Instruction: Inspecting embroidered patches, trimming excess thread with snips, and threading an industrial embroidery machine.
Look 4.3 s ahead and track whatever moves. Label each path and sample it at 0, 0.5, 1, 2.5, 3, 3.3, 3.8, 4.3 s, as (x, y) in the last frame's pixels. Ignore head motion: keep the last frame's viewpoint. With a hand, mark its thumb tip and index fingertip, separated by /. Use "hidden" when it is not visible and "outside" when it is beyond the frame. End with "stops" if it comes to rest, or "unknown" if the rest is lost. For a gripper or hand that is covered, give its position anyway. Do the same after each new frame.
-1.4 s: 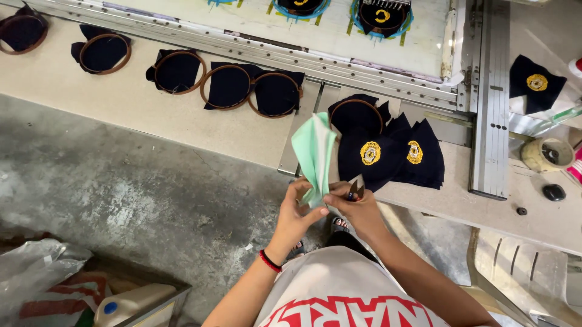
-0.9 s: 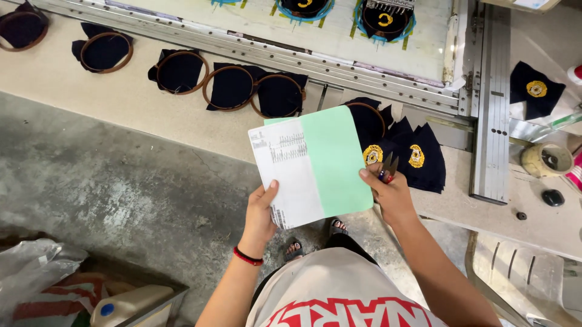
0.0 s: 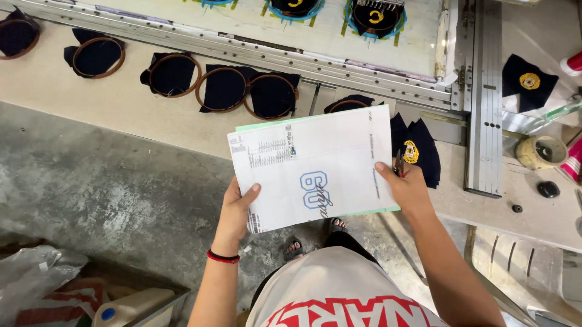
green printed paper sheet: (315, 161) (324, 152) (301, 162) (315, 193) (309, 201) (305, 207) (299, 196) (303, 192)
white paper sheet with blue 09 design: (314, 167) (324, 153) (305, 153) (412, 181) (423, 188) (421, 189) (417, 189) (399, 202)
thread snips: (399, 164) (407, 163) (393, 179) (469, 163) (485, 166) (483, 165) (475, 166) (455, 175)
left hand: (262, 180)/(257, 166) (250, 170)/(249, 169) (276, 182)/(279, 186) (273, 165)/(282, 185) (255, 170)/(261, 195) (251, 171)/(247, 198) (250, 174)/(268, 185) (269, 172)/(274, 176)
right hand: (383, 167)/(384, 170) (379, 162)/(381, 163) (367, 171)/(372, 169) (433, 153)/(439, 158) (455, 162)/(458, 154) (452, 159)/(455, 159) (443, 163)/(442, 161) (424, 168)/(434, 169)

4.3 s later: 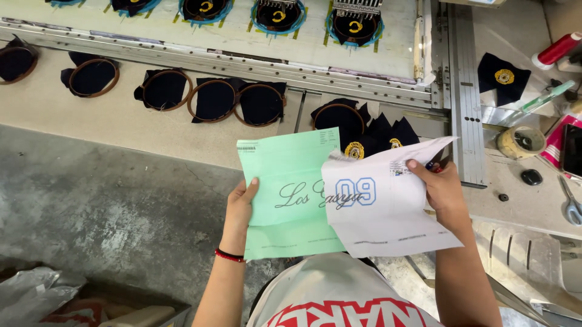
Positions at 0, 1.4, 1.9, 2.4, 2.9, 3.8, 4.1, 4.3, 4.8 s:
green printed paper sheet: (293, 193) (239, 175) (238, 170) (232, 168) (236, 205) (315, 200) (318, 196) (315, 195) (310, 188)
white paper sheet with blue 09 design: (387, 197) (336, 175) (316, 174) (318, 165) (353, 133) (357, 114) (360, 108) (357, 102) (359, 101)
thread snips: (436, 167) (351, 204) (367, 176) (334, 195) (402, 141) (406, 116) (410, 111) (408, 107) (412, 106)
left hand: (259, 175)/(264, 179) (277, 194)/(290, 184) (272, 189)/(282, 177) (271, 186)/(279, 175) (219, 198)/(228, 186) (303, 172)/(320, 155) (307, 167)/(322, 162) (301, 165)/(317, 162) (303, 159)/(315, 156)
right hand: (406, 163)/(416, 164) (354, 200)/(345, 191) (352, 174)/(349, 160) (343, 193)/(331, 176) (384, 140)/(386, 147) (391, 117)/(392, 125) (394, 111)/(394, 119) (392, 108)/(390, 115) (395, 103)/(395, 113)

